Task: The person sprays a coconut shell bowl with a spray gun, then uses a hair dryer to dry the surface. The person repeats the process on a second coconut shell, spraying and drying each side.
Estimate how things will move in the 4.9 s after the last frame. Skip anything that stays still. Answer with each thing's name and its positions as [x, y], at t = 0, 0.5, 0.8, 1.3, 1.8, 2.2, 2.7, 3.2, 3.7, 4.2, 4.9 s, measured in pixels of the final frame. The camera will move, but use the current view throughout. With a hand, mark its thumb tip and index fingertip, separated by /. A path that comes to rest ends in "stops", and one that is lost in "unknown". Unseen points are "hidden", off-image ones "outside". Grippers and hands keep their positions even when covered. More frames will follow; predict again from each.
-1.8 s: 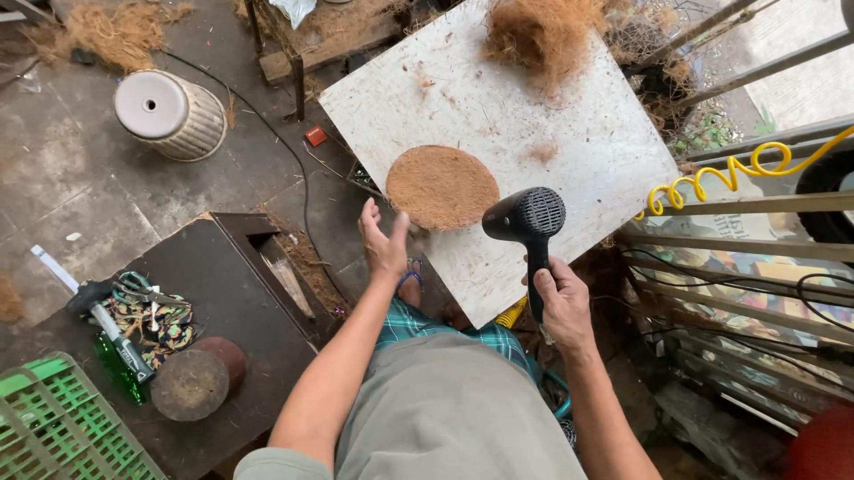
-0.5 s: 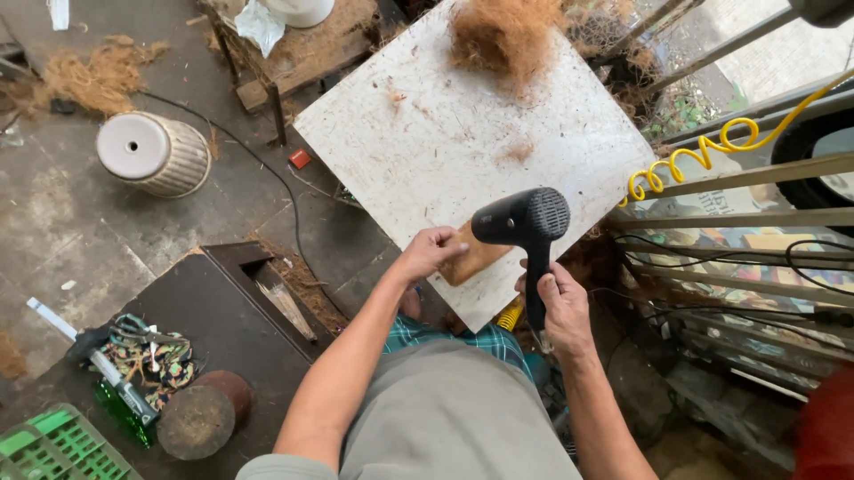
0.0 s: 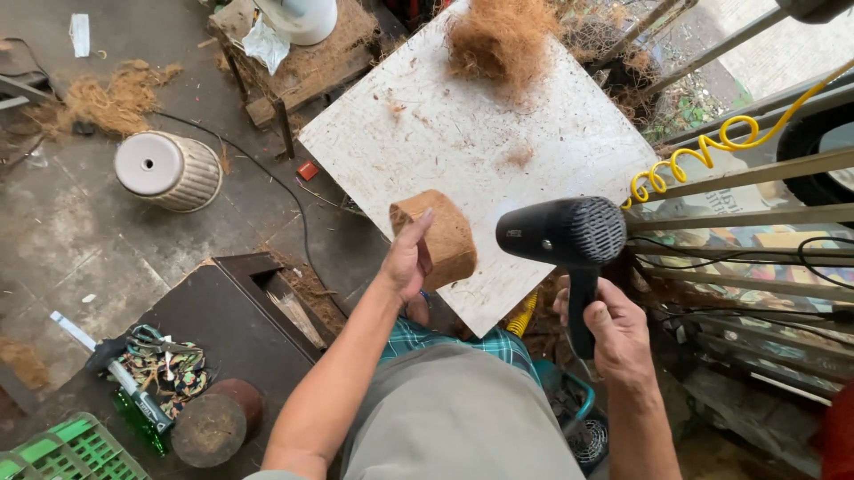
brown coconut fiber bowl: [435, 239] [416, 237] [415, 228] [397, 225] [398, 236] [402, 232] [407, 228] stops
black hair dryer: [571, 245] [515, 248] [512, 236] [500, 240] [491, 239] [499, 233] stops
left hand: [436, 209]/[445, 214] [406, 220]/[407, 208] [417, 234]/[416, 211] [405, 237]/[400, 214] [396, 229]/[397, 214] [393, 225]/[398, 221] [402, 221]/[404, 211] [399, 220]/[404, 212] [411, 224]/[409, 208] stops
right hand: [599, 304]/[567, 281] [545, 296]/[522, 288] [540, 280]/[515, 277] [525, 283]/[504, 280] [519, 279]/[496, 280] [523, 277]/[502, 272] stops

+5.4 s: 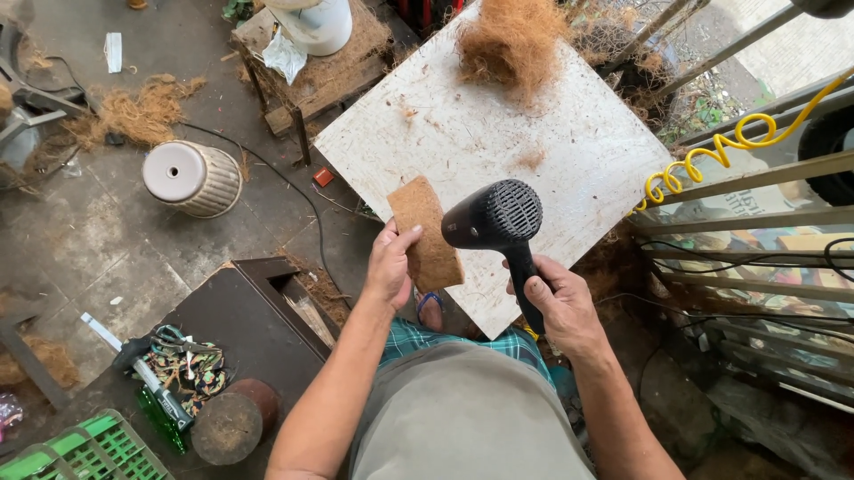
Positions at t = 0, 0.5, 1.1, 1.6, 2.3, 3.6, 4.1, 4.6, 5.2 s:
black hair dryer: [502, 231] [503, 231] [503, 228] [504, 226] [519, 216] [506, 227] [504, 226] [504, 226] [512, 219]
left hand: [419, 225]/[417, 209] [418, 226]/[419, 210] [419, 221]/[419, 208] [419, 220]/[419, 209] [405, 210]/[423, 207] [422, 233]/[420, 222] [408, 224]/[411, 212] [418, 233]/[420, 218] [407, 243]/[410, 227]
right hand: [527, 273]/[512, 267] [528, 273]/[512, 266] [528, 271]/[511, 263] [528, 271]/[513, 262] [544, 260]/[521, 251] [534, 268]/[509, 262] [531, 268]/[510, 262] [532, 267]/[508, 263] [541, 262]/[510, 256]

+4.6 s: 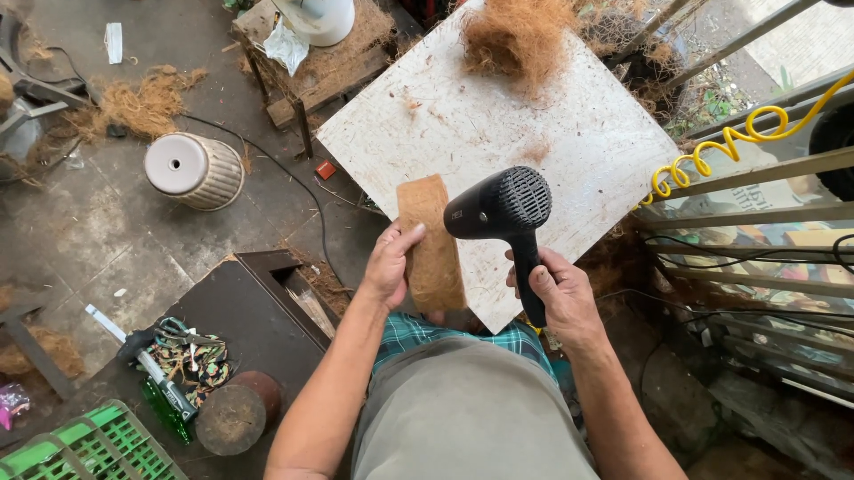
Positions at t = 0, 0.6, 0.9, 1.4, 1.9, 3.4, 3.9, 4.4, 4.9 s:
brown coconut fiber bowl: [430, 243] [422, 237] [427, 246] [418, 244] [409, 224] [597, 237] [695, 234] outside outside
black hair dryer: [508, 220] [516, 213] [520, 206] [509, 218] [507, 238] outside outside outside outside
left hand: [421, 226]/[422, 212] [409, 237]/[412, 220] [399, 243]/[411, 217] [384, 241]/[402, 215] [390, 221]/[400, 201] [600, 237]/[598, 234] [699, 231]/[694, 228] outside outside
right hand: [536, 261]/[512, 257] [546, 257]/[514, 250] [552, 248]/[513, 242] [541, 259]/[507, 255] [537, 278]/[512, 275] [835, 268]/[819, 253] outside outside outside

